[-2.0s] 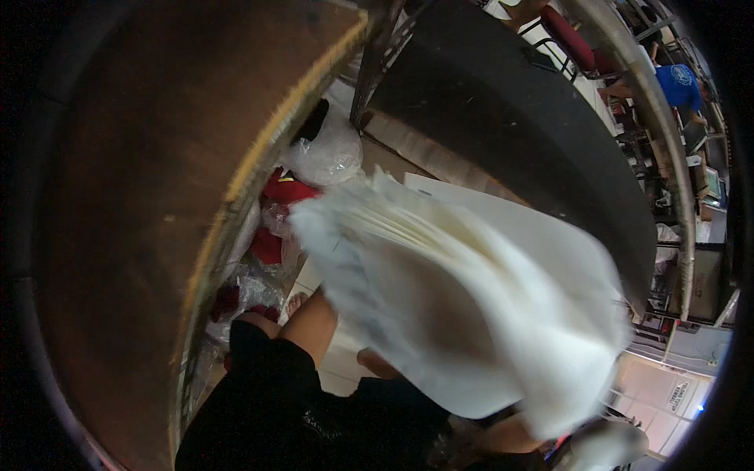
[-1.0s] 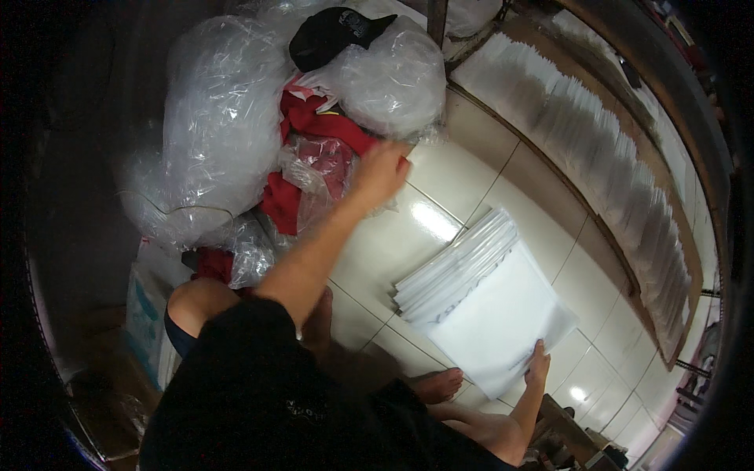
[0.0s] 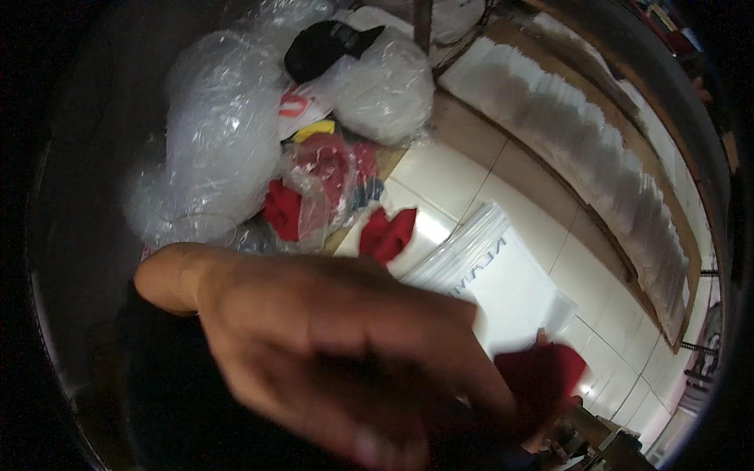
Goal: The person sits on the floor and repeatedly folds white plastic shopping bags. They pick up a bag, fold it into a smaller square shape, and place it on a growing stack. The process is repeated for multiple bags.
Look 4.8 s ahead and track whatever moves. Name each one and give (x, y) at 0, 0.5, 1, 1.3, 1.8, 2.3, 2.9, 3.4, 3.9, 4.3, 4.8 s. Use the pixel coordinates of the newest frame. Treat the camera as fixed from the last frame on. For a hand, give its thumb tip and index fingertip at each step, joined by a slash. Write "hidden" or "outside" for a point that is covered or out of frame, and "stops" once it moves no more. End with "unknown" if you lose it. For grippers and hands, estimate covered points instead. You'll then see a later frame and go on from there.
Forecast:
stack of white KLAMBY plastic bags: (501, 288) (491, 292) (496, 287) (492, 288) (497, 273) (483, 262) (496, 286) stops
long red cloth: (518, 371) (593, 437) (300, 293) (574, 442) outside (392, 437) (343, 150) (364, 166) (347, 154) (349, 144) (345, 128)
left hand: (389, 450)/(386, 403) outside outside unknown

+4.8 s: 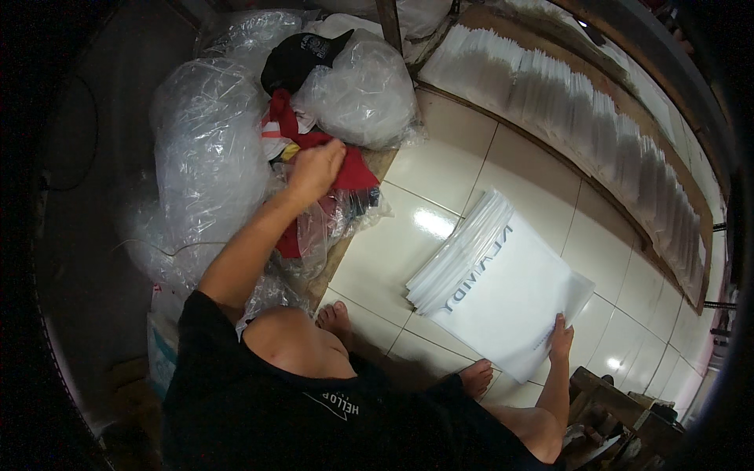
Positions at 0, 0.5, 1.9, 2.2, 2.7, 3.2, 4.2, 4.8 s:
long red cloth: (324, 147) (305, 129) (346, 153) (345, 161) (358, 166) (380, 191) (323, 126) (297, 136)
left hand: (342, 152)/(337, 152) (285, 135)/(294, 106) (350, 178)/(346, 162) (341, 165)/(345, 156) (350, 137)/(342, 143) (338, 155)/(352, 159) (311, 123)/(316, 118) (276, 188)/(354, 193)

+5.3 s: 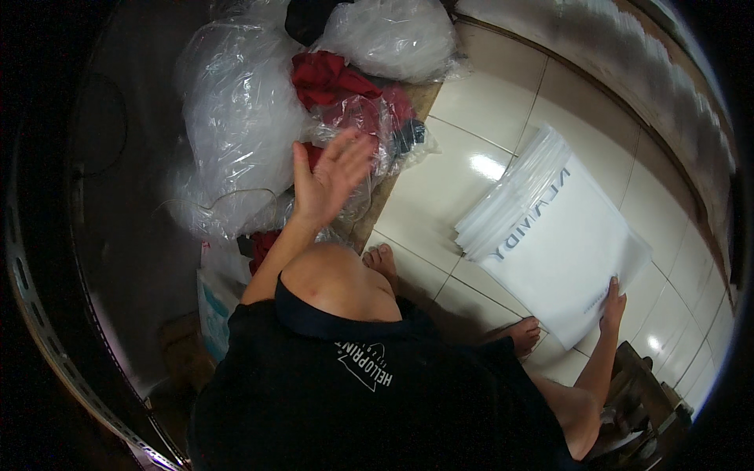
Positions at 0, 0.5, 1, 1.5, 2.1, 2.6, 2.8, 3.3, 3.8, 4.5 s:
stack of white KLAMBY plastic bags: (554, 238) (555, 237) (558, 239) (553, 238) (559, 237) (558, 237) (558, 244) (571, 259) (569, 258) (554, 245)
left hand: (293, 142)/(347, 128) (333, 186)/(362, 189) (300, 288)/(325, 288) (216, 277)/(250, 227) (539, 188)/(506, 133) (534, 185)/(513, 134) (537, 189)/(519, 158) (558, 211)/(546, 186) (546, 209)/(540, 193) (542, 213)/(534, 202)
right hand: (614, 278)/(611, 277) (617, 277)/(612, 279) (617, 277)/(612, 278) (614, 275)/(609, 277) (609, 274)/(604, 272) (607, 278)/(604, 274) (607, 280)/(603, 277) (619, 292)/(615, 290) (614, 300)/(615, 297) (590, 273)/(602, 267)

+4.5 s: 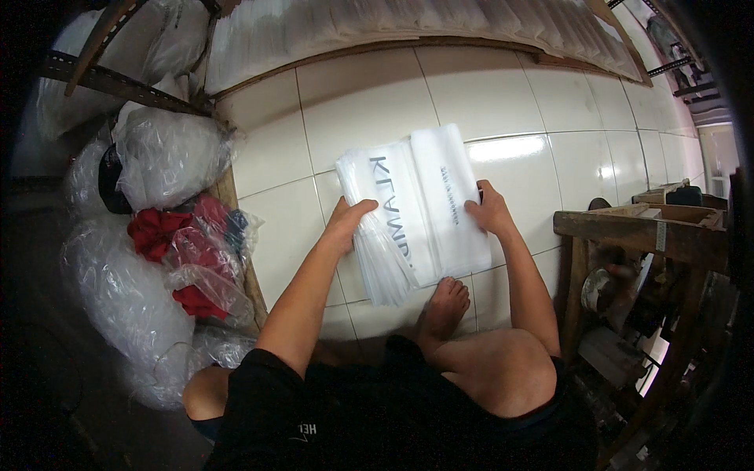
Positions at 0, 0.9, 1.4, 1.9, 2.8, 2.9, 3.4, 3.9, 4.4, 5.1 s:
stack of white KLAMBY plastic bags: (412, 212) (413, 159) (403, 167) (441, 163) (355, 158) (401, 162) (418, 163) (395, 164) (420, 163) (428, 170)
left hand: (374, 202)/(368, 195) (393, 195)/(357, 170) (404, 211)/(345, 169) (407, 220)/(366, 180) (404, 208)/(356, 169) (408, 210)/(357, 165) (410, 209)/(344, 158) (407, 205)/(343, 155) (411, 205)/(350, 150) (413, 206)/(347, 154)
right hand: (466, 203)/(475, 187) (452, 195)/(453, 172) (436, 188)/(446, 85) (307, 246)/(300, 132) (321, 213)/(326, 85) (332, 206)/(339, 88) (368, 158)/(389, 25) (325, 205)/(317, 59) (344, 165)/(351, 26) (403, 99)/outside

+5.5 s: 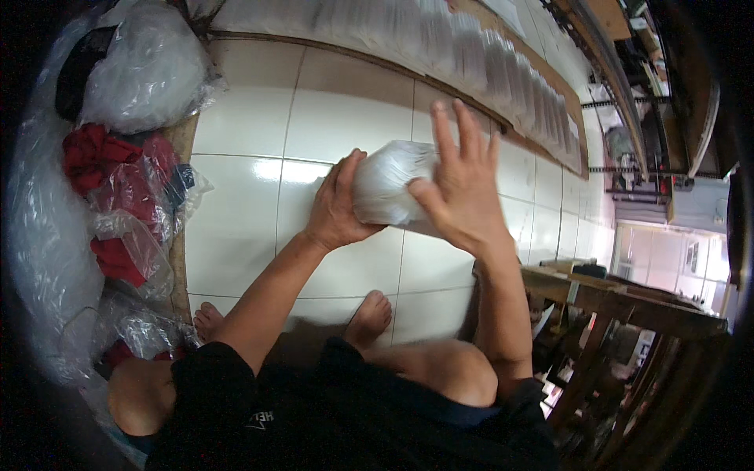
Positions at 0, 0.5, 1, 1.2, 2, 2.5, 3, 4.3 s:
stack of white KLAMBY plastic bags: (410, 188) (413, 191) (423, 191) (421, 186) (388, 187) (339, 208) (360, 216) (351, 214)
left hand: (390, 217)/(356, 151) (384, 215)/(357, 152) (376, 209)/(364, 151) (374, 208)/(365, 153) (338, 169)/(331, 155) (302, 177)/(279, 166) (294, 175)/(281, 167) (291, 176)/(274, 156)
right hand: (408, 188)/(464, 98) (402, 155)/(453, 68) (462, 170)/(522, 99) (467, 194)/(523, 142) (432, 221)/(434, 212) (343, 226)/(345, 209) (432, 239)/(433, 232) (422, 224)/(420, 227)

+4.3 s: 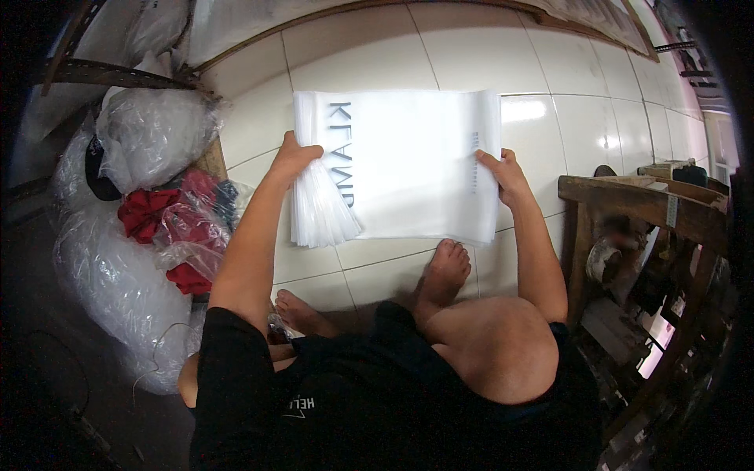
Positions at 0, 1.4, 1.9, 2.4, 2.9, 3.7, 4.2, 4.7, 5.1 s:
stack of white KLAMBY plastic bags: (396, 165) (398, 86) (395, 90) (402, 119) (400, 159) (399, 160) (397, 151) stops
left hand: (320, 151)/(302, 139) (321, 141)/(296, 128) (315, 146)/(296, 134) (296, 121)/(294, 110) (320, 138)/(316, 137) (318, 136)/(313, 139) (445, 168)/(424, 131) (371, 184)/(344, 156) (378, 174)/(350, 148)
right hand: (478, 152)/(484, 156) (492, 169)/(498, 160) (491, 174)/(493, 164) (506, 151)/(506, 150) (489, 163)/(493, 160) (443, 200)/(462, 166) (440, 200)/(453, 164) (443, 202)/(455, 167) (445, 131)/(458, 96)

